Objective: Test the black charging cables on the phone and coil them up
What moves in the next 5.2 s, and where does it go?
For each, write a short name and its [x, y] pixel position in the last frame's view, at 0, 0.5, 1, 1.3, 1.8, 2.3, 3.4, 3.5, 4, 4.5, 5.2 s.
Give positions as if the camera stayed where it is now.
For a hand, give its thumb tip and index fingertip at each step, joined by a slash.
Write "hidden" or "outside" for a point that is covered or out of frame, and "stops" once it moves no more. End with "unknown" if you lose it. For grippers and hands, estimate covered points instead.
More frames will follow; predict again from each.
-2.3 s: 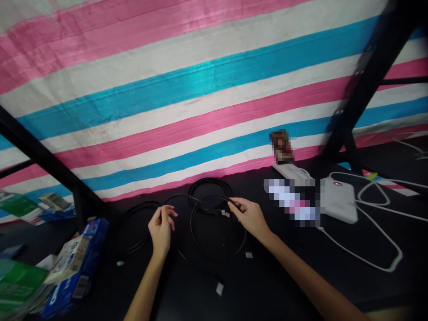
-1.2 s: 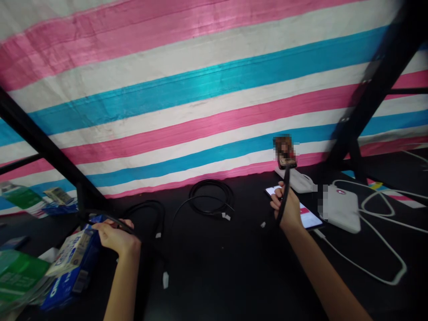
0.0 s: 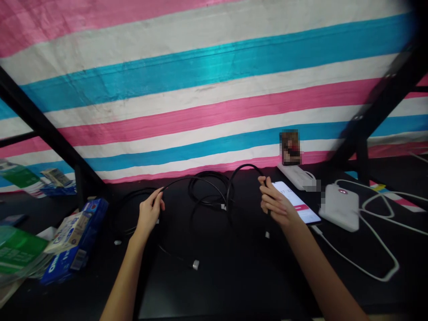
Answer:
black cable with silver plugs: [211, 201] [209, 217] [206, 213] [210, 222] [221, 224] [227, 231] [224, 243] [221, 243] [218, 245] [206, 208] [209, 184]
left hand: [162, 194]/[165, 187] [125, 198]/[138, 200] [132, 196]/[142, 208] [180, 197]/[180, 203] [193, 205]/[193, 200] [201, 208]/[196, 198] [203, 215]/[200, 225] [205, 214]/[207, 214] [202, 213]/[204, 206] [186, 203]/[180, 193] [199, 192]/[194, 187]
right hand: [270, 179]/[264, 178] [273, 179]/[274, 182] [244, 186]/[239, 193] [239, 191]/[231, 188] [240, 194]/[235, 201] [234, 199]/[228, 194] [226, 205]/[222, 193] [223, 212]/[222, 192] [224, 212]/[219, 207] [223, 212]/[218, 207] [223, 190]/[224, 181]

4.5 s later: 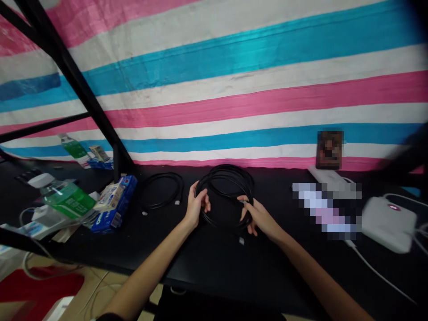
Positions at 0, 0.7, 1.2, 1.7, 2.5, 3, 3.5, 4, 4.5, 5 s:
black cable with silver plugs: [226, 198] [229, 176] [232, 178] [231, 179] [229, 178] [227, 179] [231, 178] stops
left hand: [208, 190]/[202, 181] [221, 181]/[215, 177] [218, 186]/[212, 180] [214, 181]/[209, 175] [216, 178]/[206, 172] [212, 176]/[207, 171] [220, 182]/[213, 177] [222, 182]/[212, 174] [219, 182]/[210, 172] [217, 181]/[209, 170]
right hand: [243, 205]/[238, 199] [246, 184]/[246, 175] [249, 184]/[251, 179] [252, 179]/[254, 172] [250, 183]/[248, 176] [240, 189]/[243, 182] [245, 187]/[249, 183] [233, 196]/[238, 182] [234, 197]/[240, 192] [245, 188]/[247, 185]

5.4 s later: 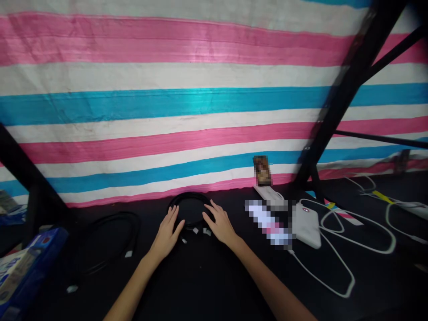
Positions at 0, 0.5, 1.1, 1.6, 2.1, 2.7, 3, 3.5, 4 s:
black cable with silver plugs: [102, 243] [102, 243] [116, 245] [124, 238] [173, 229] [184, 232] [175, 217] [166, 204] [174, 199]
left hand: [182, 222]/[180, 206] [131, 220]/[109, 217] [102, 239]/[98, 231] [93, 227]/[94, 226] [147, 215]/[148, 210] [158, 224]/[158, 216] [141, 215]/[144, 215] [67, 225]/[81, 234] [97, 218]/[106, 228]
right hand: [205, 213]/[204, 206] [207, 212]/[204, 205] [208, 211]/[204, 207] [204, 218]/[196, 218] [207, 205]/[184, 217] [210, 204]/[201, 210] [217, 199]/[207, 206] [248, 185]/[234, 185] [249, 185]/[239, 183]

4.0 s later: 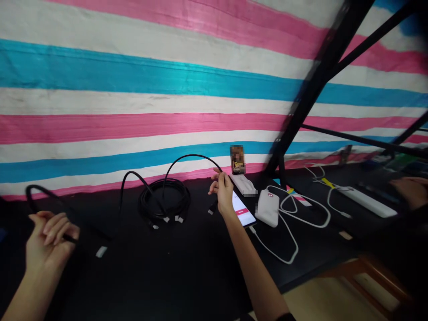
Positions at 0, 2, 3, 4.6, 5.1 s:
black cable with silver plugs: [137, 187] [148, 211] [137, 220] [158, 227] [146, 215]
left hand: [37, 213]/[50, 223] [109, 208]/[121, 210] [119, 213]/[113, 213] [150, 223]/[142, 214] unknown
right hand: [221, 172]/[212, 171] [190, 186]/[184, 190] [167, 202]/[157, 209] [171, 210]/[173, 212] [163, 207]/[166, 216]

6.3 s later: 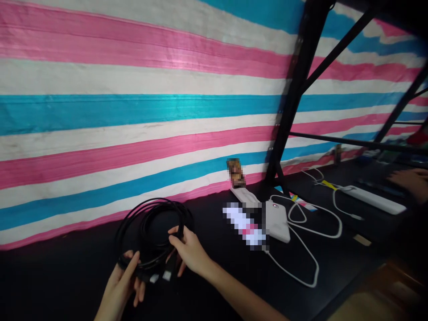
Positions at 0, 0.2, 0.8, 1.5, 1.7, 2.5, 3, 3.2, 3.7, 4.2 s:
black cable with silver plugs: [150, 235] [148, 233] [163, 220] [164, 224] stops
left hand: [142, 256]/[141, 253] [141, 253]/[137, 244] [148, 246]/[137, 232] [124, 254]/[125, 246] [123, 255]/[125, 253] [129, 256]/[130, 255] [129, 256]/[130, 256] [129, 256]/[130, 256] stops
right hand: [168, 237]/[170, 233] [167, 238]/[167, 240] [182, 222]/[183, 228] [198, 220]/[195, 218] [197, 223]/[195, 219] [196, 225]/[195, 219] [195, 225]/[195, 219] [195, 225]/[195, 220] [196, 225]/[195, 220] [199, 222]/[194, 219]

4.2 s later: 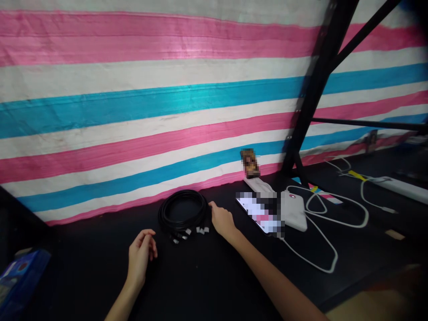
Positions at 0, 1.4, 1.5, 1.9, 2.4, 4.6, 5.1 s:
black cable with silver plugs: [183, 211] [130, 234] [116, 239] [90, 250] stops
black cable with silver plugs: [183, 214] [130, 237] [116, 243] [90, 254] stops
black cable with silver plugs: [183, 209] [129, 231] [114, 236] [87, 247] [81, 246] [89, 243] [124, 238]
left hand: [153, 233]/[154, 234] [152, 235]/[148, 226] [138, 238]/[133, 231] [117, 241]/[110, 243] [98, 235]/[101, 237] [59, 230]/[41, 238] unknown
right hand: [214, 208]/[210, 206] [188, 232]/[179, 227] [187, 232]/[179, 227] [186, 233]/[179, 229] [186, 234]/[178, 230] [189, 238]/[181, 241] [187, 242]/[181, 243]

